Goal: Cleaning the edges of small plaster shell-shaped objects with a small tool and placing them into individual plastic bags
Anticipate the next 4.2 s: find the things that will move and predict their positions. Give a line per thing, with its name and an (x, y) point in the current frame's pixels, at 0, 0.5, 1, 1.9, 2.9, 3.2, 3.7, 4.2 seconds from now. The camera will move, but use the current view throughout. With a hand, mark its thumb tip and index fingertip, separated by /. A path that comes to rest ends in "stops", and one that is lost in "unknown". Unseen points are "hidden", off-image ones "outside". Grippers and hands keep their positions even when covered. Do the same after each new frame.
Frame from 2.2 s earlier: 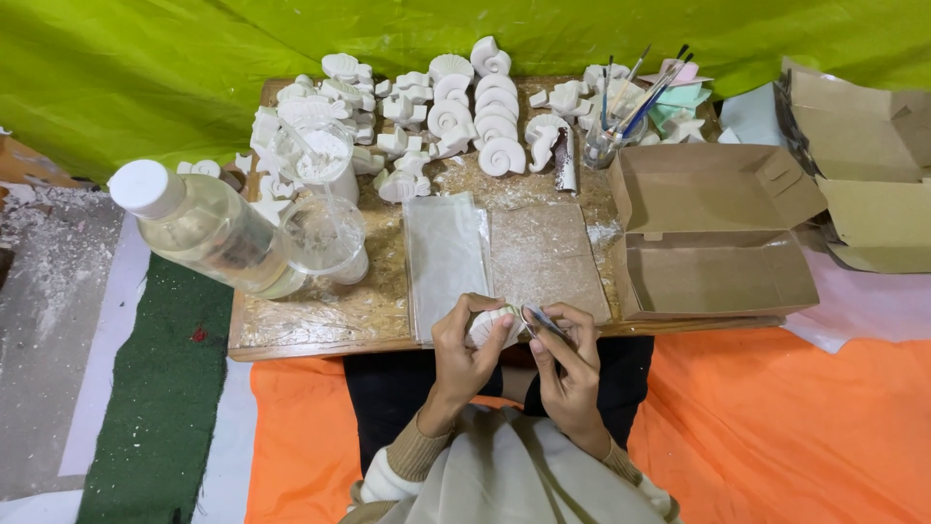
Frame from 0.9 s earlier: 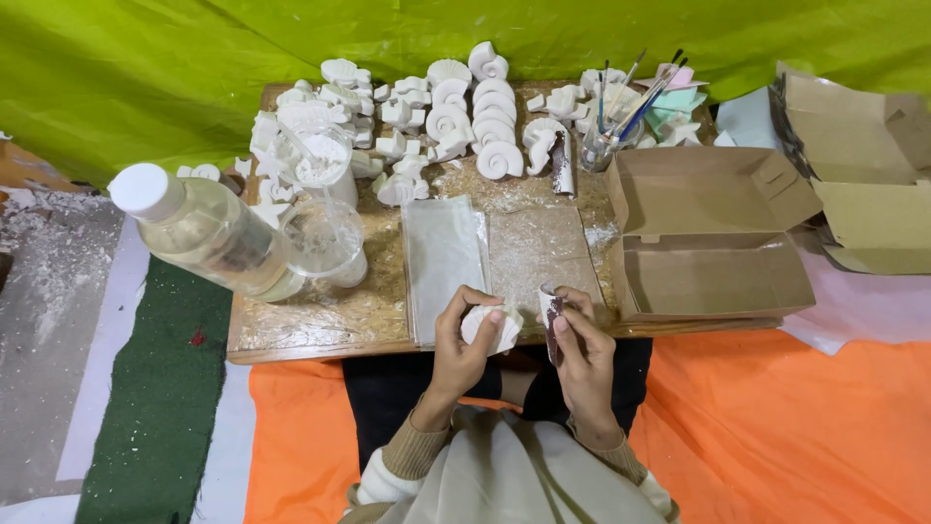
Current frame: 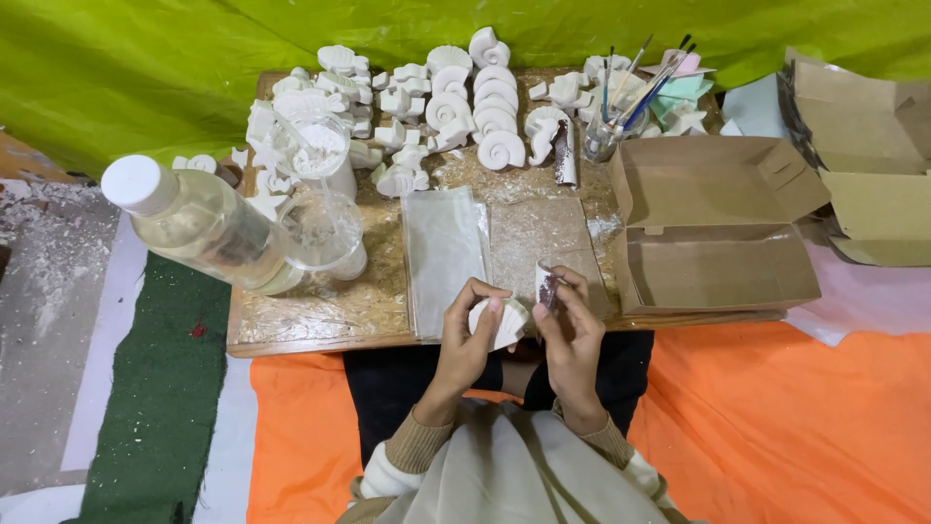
white plaster scallop shell: (498, 322) (502, 299) (491, 307) (494, 311) (489, 316) stops
rolled piece of dark sandpaper: (545, 291) (561, 298) (554, 318) (539, 353) (541, 350) (554, 330) (550, 326) (547, 328)
left hand: (494, 299)/(512, 297) (491, 314)/(500, 274) (502, 314)/(502, 275) (509, 320)/(511, 282) (506, 325)/(505, 285) (507, 331)/(497, 286) (515, 333)/(497, 318) (500, 331)/(491, 324)
right hand: (535, 307)/(535, 289) (560, 302)/(559, 280) (554, 329)/(541, 315) (545, 365)/(546, 322) (548, 361)/(558, 310) (562, 342)/(571, 295) (548, 339)/(546, 309) (531, 343)/(526, 318)

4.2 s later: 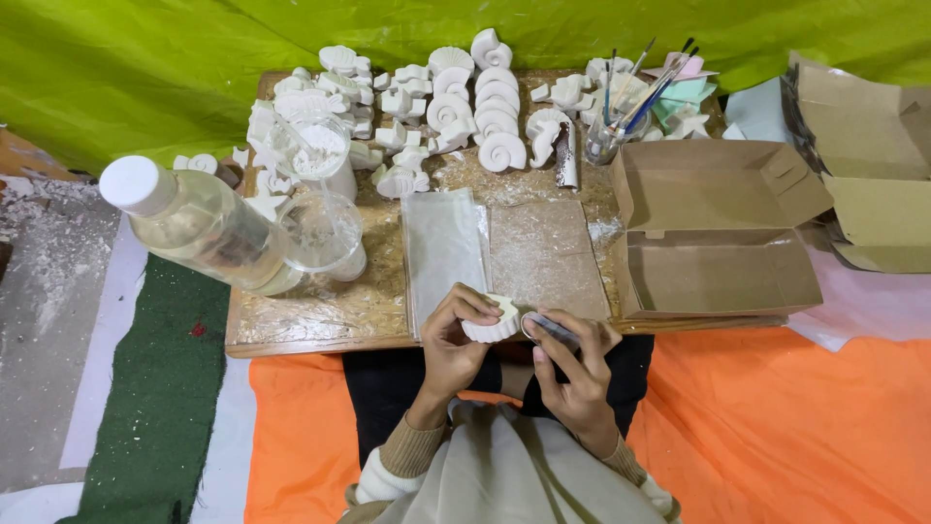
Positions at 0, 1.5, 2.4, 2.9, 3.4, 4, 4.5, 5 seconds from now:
white plaster scallop shell: (492, 320) (494, 320) (494, 316) (501, 323) (506, 326) (503, 327) (502, 332) (504, 335)
rolled piece of dark sandpaper: (548, 329) (545, 326) (535, 337) (556, 318) (557, 318) (548, 346) (545, 348) (543, 341)
left hand: (502, 332)/(493, 325) (511, 329)/(493, 339) (513, 327)/(494, 339) (521, 323)/(501, 337) (522, 338)/(508, 316) (504, 328)/(510, 306) (503, 339)/(505, 309) (507, 344)/(510, 314)
right hand: (533, 344)/(527, 319) (525, 341)/(519, 316) (519, 349)/(509, 331) (540, 326)/(531, 308) (561, 330)/(550, 326) (548, 354)/(544, 355) (546, 359)/(538, 357) (542, 357)/(538, 360)

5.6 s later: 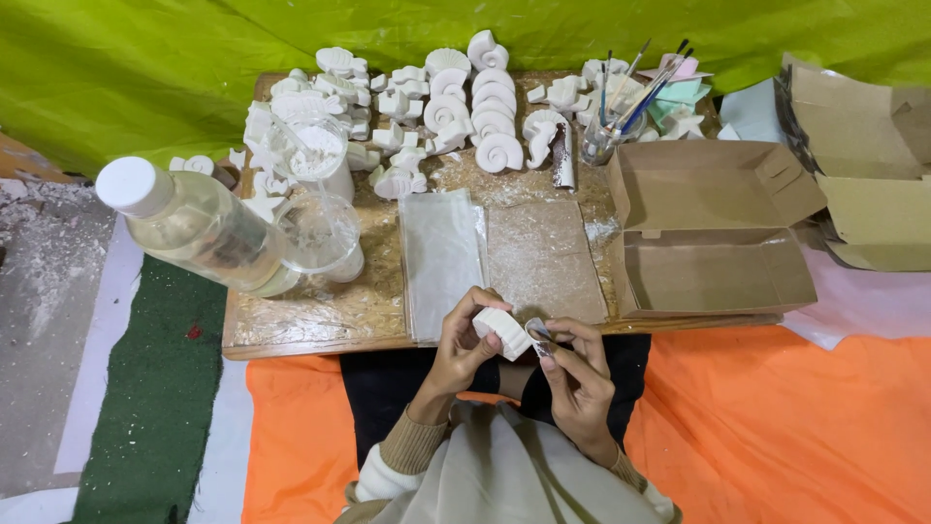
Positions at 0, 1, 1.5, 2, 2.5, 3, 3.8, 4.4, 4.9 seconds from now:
white plaster scallop shell: (502, 333) (494, 327) (497, 331) (487, 320) (492, 314) stops
rolled piece of dark sandpaper: (541, 338) (537, 339) (533, 333) (561, 334) (550, 343) (532, 372) (544, 343) (525, 371) (537, 344)
left hand: (505, 339)/(507, 310) (497, 335)/(500, 305) (500, 336)/(504, 310) (487, 320)/(477, 295) (479, 304)/(500, 283) (496, 316)/(496, 283) (491, 315)/(499, 292) (479, 312)/(493, 287) (469, 308)/(493, 287)
right hand: (541, 358)/(534, 347) (535, 359)/(528, 341) (533, 354)/(526, 334) (562, 333)/(550, 330) (545, 349)/(539, 324) (533, 384)/(530, 354) (555, 358)/(536, 337) (532, 378)/(521, 368) (552, 354)/(529, 346)

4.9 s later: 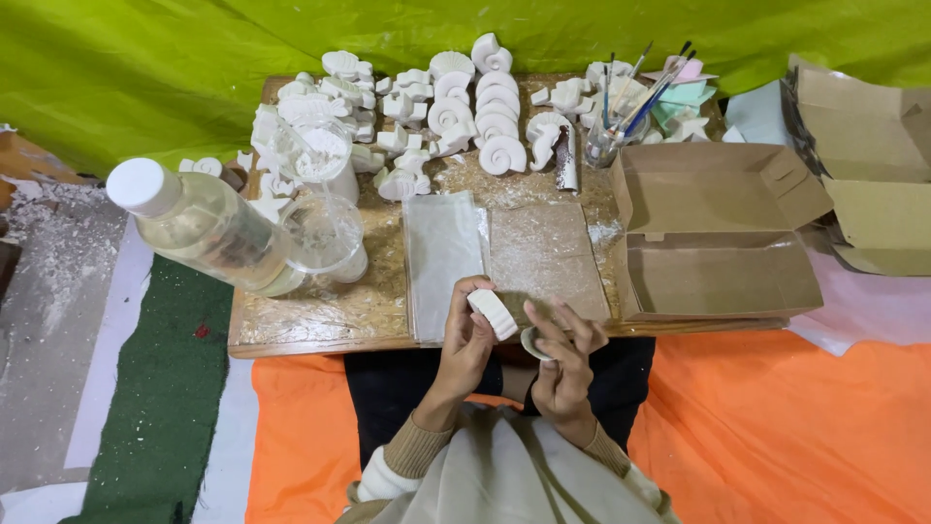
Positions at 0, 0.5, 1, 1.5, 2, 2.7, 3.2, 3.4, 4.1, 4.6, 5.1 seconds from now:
rolled piece of dark sandpaper: (538, 345) (537, 363) (548, 338) (528, 367) (566, 333) (540, 328) (539, 323) (540, 321) (541, 323) (537, 323) (546, 326)
left hand: (470, 309)/(494, 287) (475, 310)/(495, 288) (489, 318)/(498, 293) (493, 319)/(500, 293) (485, 319)/(490, 294) (501, 326)/(502, 296) (501, 323)/(500, 292) (510, 325)/(506, 296) (504, 324)/(503, 294) (495, 316)/(489, 283) (470, 286)/(477, 280)
right hand: (553, 355)/(530, 347) (546, 375)/(530, 362) (551, 349)/(544, 346) (533, 374)/(529, 368) (579, 340)/(558, 328) (530, 349)/(521, 325) (527, 344)/(522, 320) (527, 339)/(522, 315) (528, 343)/(523, 319) (528, 343)/(521, 324) (539, 343)/(550, 309)

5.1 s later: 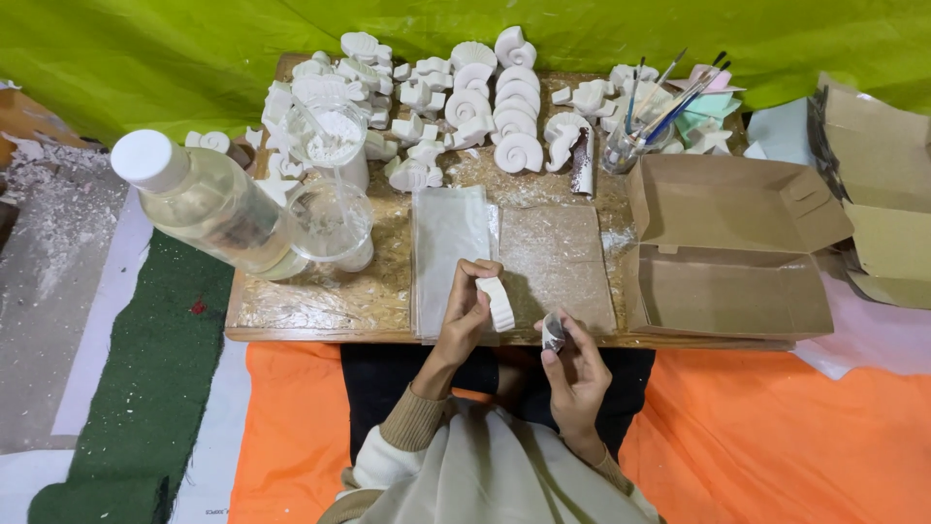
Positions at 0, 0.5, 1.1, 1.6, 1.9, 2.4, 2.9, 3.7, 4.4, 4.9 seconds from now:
rolled piece of dark sandpaper: (553, 332) (541, 338) (532, 360) (533, 351) (532, 364) (520, 363) (525, 365) (530, 352) (524, 361) (543, 342)
left hand: (481, 287)/(488, 281) (492, 291)/(494, 285) (495, 294)/(497, 284) (503, 297)/(506, 286) (499, 297)/(502, 284) (484, 290)/(494, 264) (486, 296)/(490, 264) (485, 290)/(492, 263) (476, 281)/(482, 259) (477, 280)/(482, 258)
right hand: (545, 349)/(558, 316) (524, 346)/(541, 325) (518, 369)/(534, 340) (524, 359)/(537, 335) (525, 376)/(535, 345) (511, 375)/(522, 348) (516, 377)/(530, 352) (520, 364)/(528, 341) (511, 370)/(528, 349) (539, 354)/(551, 333)

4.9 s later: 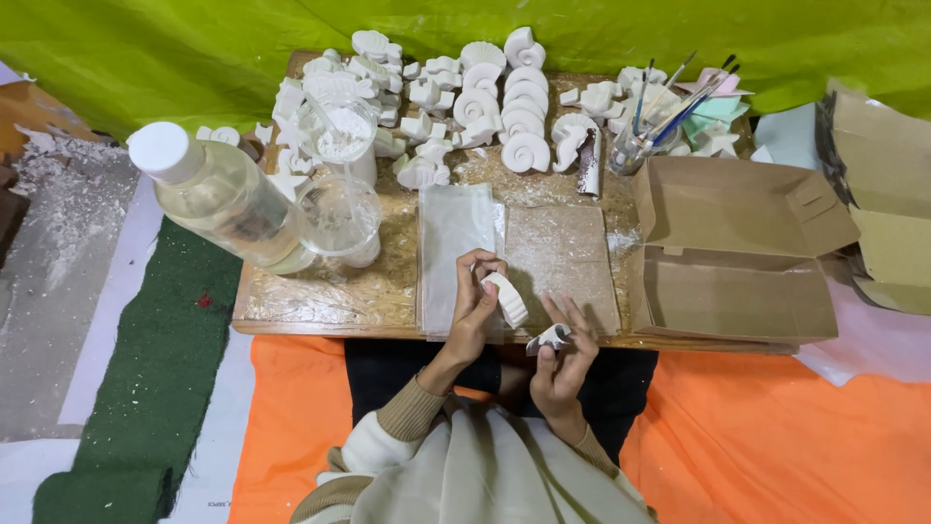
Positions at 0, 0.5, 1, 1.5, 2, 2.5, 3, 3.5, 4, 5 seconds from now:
white plaster scallop shell: (505, 298) (509, 295) (524, 289) (589, 295) (595, 297) (594, 299) (567, 292) (531, 264) (560, 281) (609, 258)
rolled piece of dark sandpaper: (548, 339) (546, 339) (527, 324) (572, 333) (574, 336) (573, 338) (553, 329) (579, 327) (580, 323) (622, 306)
left hand: (484, 277)/(489, 256) (498, 284)/(493, 259) (513, 277)/(527, 266) (480, 483)/(473, 446) (473, 469)/(487, 446) (450, 489)/(479, 488) (554, 313)/(556, 252) (530, 279)/(529, 235) (571, 308)/(556, 251) (521, 407)/(512, 387)
right hand: (545, 350)/(557, 330) (538, 349)/(556, 322) (524, 335)/(532, 322) (562, 336)/(581, 320) (569, 340)/(587, 323) (567, 340)/(586, 324) (544, 335)/(562, 321) (568, 337)/(587, 313) (592, 326)/(600, 304) (627, 320)/(649, 287)

